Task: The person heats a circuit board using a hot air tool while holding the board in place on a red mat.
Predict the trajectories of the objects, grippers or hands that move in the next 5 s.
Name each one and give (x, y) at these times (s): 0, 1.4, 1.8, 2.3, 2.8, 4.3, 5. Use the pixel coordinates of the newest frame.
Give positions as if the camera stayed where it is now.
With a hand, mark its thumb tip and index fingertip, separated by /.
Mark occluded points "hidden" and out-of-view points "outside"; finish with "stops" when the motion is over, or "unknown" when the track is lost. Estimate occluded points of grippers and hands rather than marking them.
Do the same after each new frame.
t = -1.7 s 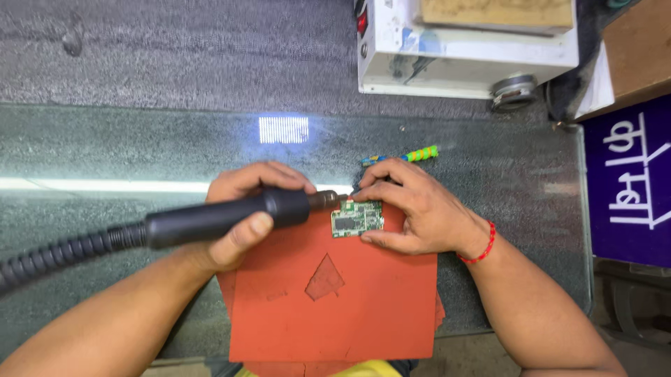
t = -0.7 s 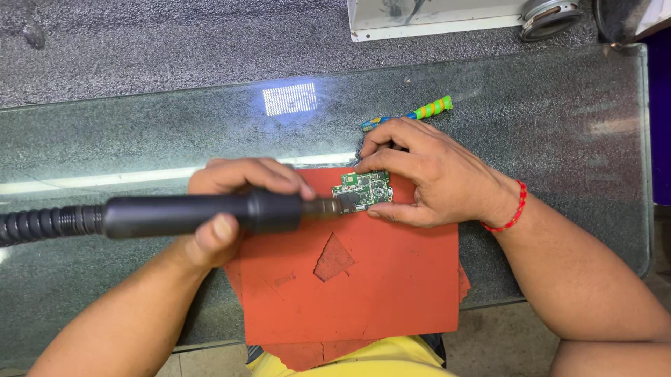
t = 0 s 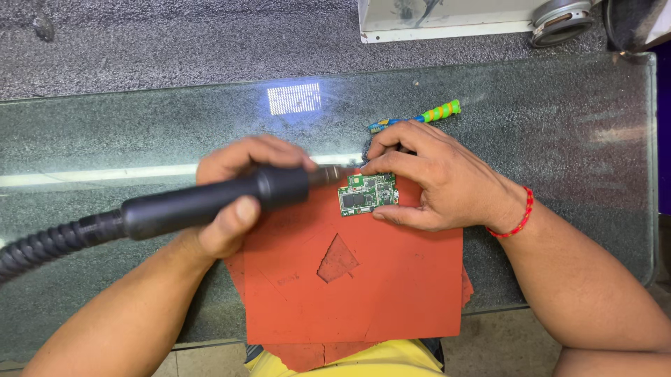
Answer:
black hot air tool with hose: (220, 202) (211, 205) (209, 191) (222, 191) (221, 196) (234, 199) (228, 204)
left hand: (250, 209)/(292, 170) (244, 219)/(297, 181) (241, 195)/(290, 169) (257, 206)/(301, 172) (254, 211)/(299, 168) (263, 221)/(313, 185) (253, 216)/(303, 181)
right hand: (380, 219)/(367, 175) (382, 233)/(359, 159) (374, 236)/(359, 164) (376, 241)/(363, 173) (372, 238)/(364, 169) (373, 239)/(365, 172) (367, 247)/(369, 169)

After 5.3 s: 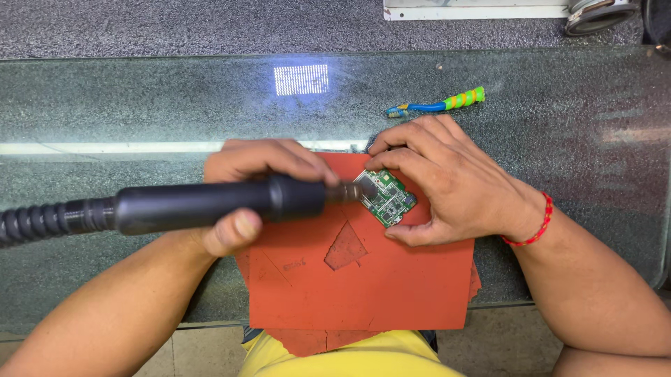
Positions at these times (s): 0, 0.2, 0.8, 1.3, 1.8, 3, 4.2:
black hot air tool with hose: (224, 204) (238, 212) (225, 205) (229, 205) (231, 212) (220, 193) (232, 214)

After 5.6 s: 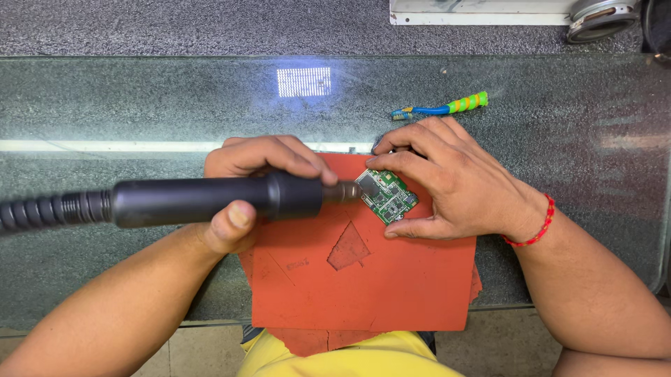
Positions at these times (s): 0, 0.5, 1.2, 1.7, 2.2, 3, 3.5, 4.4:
black hot air tool with hose: (222, 200) (220, 196) (216, 183) (228, 195) (236, 206) (246, 231) (248, 234) (227, 221)
small green circuit board: (386, 195) (385, 193) (389, 181) (389, 184) (387, 185) (386, 184) (384, 189) (381, 184)
left hand: (247, 212)/(312, 177) (228, 198)/(307, 175) (236, 188)/(305, 159) (249, 205)/(311, 172) (264, 230)/(323, 186) (275, 265)/(327, 207) (267, 261)/(318, 205) (256, 244)/(313, 191)
right hand: (389, 236)/(374, 165) (393, 232)/(372, 163) (413, 214)/(386, 156) (401, 214)/(384, 162) (400, 213)/(381, 161) (399, 212)/(387, 162) (402, 215)/(382, 166) (398, 209)/(382, 161)

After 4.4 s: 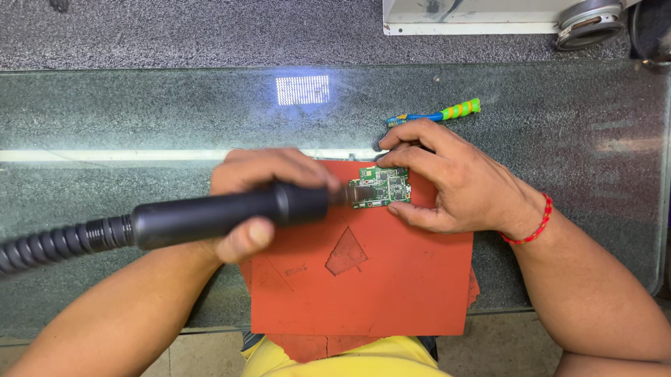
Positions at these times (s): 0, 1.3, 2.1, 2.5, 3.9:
black hot air tool with hose: (235, 215) (235, 352) (253, 304) (249, 310) (245, 315)
small green circuit board: (381, 187) (385, 220) (384, 218) (385, 225) (371, 221)
left hand: (264, 237)/(317, 190) (279, 345)/(298, 270) (299, 294)/(299, 245) (282, 294)/(294, 244) (307, 316)/(285, 255)
right hand: (395, 212)/(383, 165) (402, 236)/(391, 198) (394, 245)/(401, 201) (400, 256)/(402, 209) (385, 246)/(400, 204)

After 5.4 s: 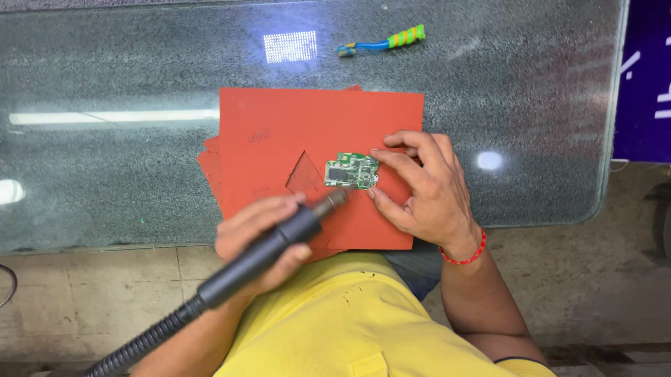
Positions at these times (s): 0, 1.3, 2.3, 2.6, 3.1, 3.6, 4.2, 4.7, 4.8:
black hot air tool with hose: (262, 254) (267, 265) (253, 252) (259, 257) (249, 243) (257, 254) (251, 242) (260, 248) (254, 241)
left hand: (294, 237)/(279, 196) (310, 251)/(291, 207) (300, 241)/(277, 198) (303, 246)/(283, 201) (299, 236)/(278, 194) (309, 255)/(292, 208) (301, 236)/(280, 193) (309, 248)/(293, 201) (304, 236)/(286, 190)

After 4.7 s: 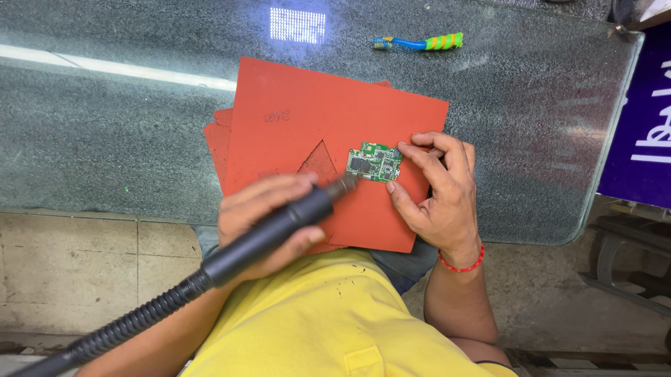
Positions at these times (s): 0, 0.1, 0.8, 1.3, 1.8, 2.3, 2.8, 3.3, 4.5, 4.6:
black hot air tool with hose: (270, 236) (264, 227) (266, 235) (267, 235) (274, 253) (284, 254) (278, 241) (280, 228) (276, 230) (270, 216)
small green circuit board: (374, 162) (374, 164) (376, 163) (378, 163) (377, 162) (380, 160) (369, 171) (368, 176) (372, 168) (373, 170)
left hand: (320, 241)/(310, 191) (316, 228)/(303, 178) (319, 237)/(304, 189) (320, 235)/(304, 188) (324, 248)/(309, 199) (331, 247)/(314, 198) (323, 240)/(314, 189) (329, 230)/(319, 177) (327, 239)/(322, 185) (322, 223)/(314, 172)
right hand: (392, 186)/(401, 149) (392, 186)/(402, 149) (393, 186)/(403, 149) (395, 186)/(405, 149) (396, 186)/(406, 148) (397, 183)/(409, 147) (392, 194)/(397, 151) (391, 197)/(392, 156) (383, 198)/(391, 151) (383, 197)/(392, 153)

